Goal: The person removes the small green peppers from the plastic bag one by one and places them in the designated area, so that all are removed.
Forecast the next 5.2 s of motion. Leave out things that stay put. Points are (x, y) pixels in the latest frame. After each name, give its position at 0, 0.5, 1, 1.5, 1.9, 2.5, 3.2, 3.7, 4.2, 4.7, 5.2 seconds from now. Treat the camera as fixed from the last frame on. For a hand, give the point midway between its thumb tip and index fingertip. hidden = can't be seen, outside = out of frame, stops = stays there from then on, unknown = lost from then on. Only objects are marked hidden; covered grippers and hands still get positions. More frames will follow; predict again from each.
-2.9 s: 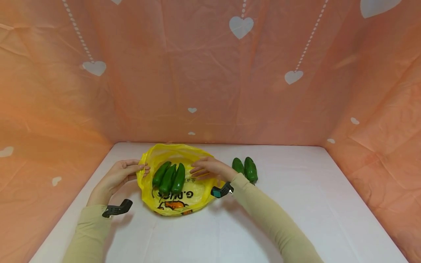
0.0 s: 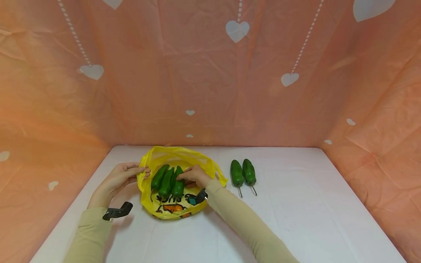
small green pepper: (178, 183) (179, 187) (181, 187) (185, 184) (188, 178) (202, 168) (237, 165) (254, 159) (263, 158) (265, 164) (264, 169)
right hand: (175, 179) (175, 182) (175, 181) (180, 177) (184, 170) (198, 160) (234, 152) (251, 152) (261, 151) (263, 157) (262, 162)

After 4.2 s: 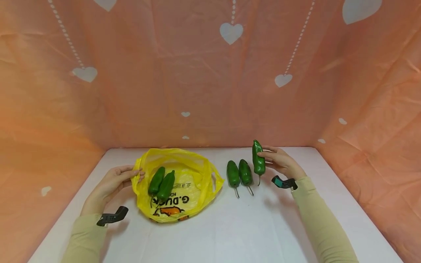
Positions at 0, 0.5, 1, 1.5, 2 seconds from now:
small green pepper: (259, 159) (261, 164) (260, 169) (258, 172) hidden
right hand: (256, 151) (259, 157) (257, 162) (256, 164) unknown

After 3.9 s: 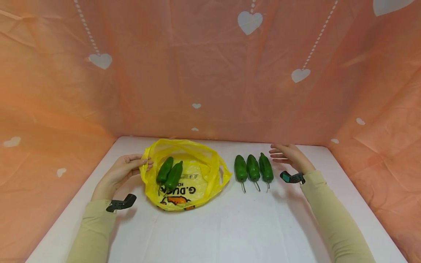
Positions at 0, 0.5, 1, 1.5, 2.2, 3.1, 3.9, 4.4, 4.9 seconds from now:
right hand: (269, 146) (255, 142) (240, 138) (221, 138) (199, 150) (187, 158) (180, 156) (178, 161) (176, 169)

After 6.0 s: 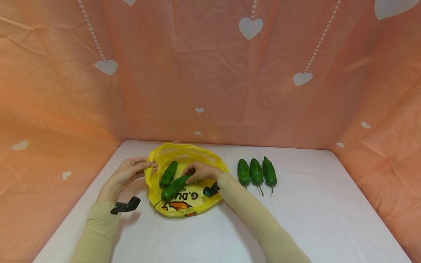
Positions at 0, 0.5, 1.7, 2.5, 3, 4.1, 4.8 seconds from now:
small green pepper: (174, 188) (175, 188) (183, 178) (190, 176) (199, 172) (235, 157) (257, 157)
right hand: (181, 181) (183, 181) (187, 169) (190, 165) (197, 160) (233, 144) (255, 144)

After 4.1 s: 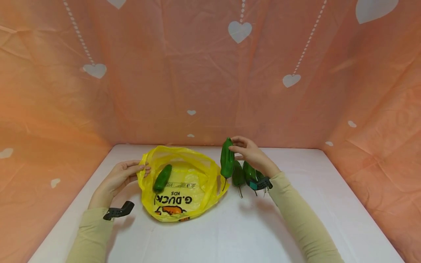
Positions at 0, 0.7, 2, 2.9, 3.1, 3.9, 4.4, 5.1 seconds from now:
small green pepper: (228, 159) (249, 158) (276, 168) (276, 172) stops
right hand: (226, 145) (247, 145) (273, 157) (272, 162) (271, 162) (269, 162) (269, 162) (276, 161)

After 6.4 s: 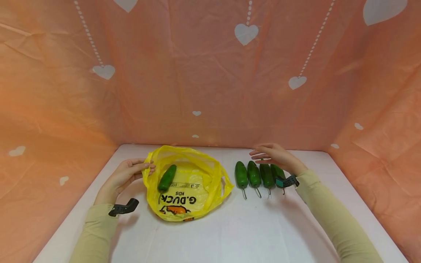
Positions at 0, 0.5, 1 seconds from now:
right hand: (251, 149) (228, 144) unknown

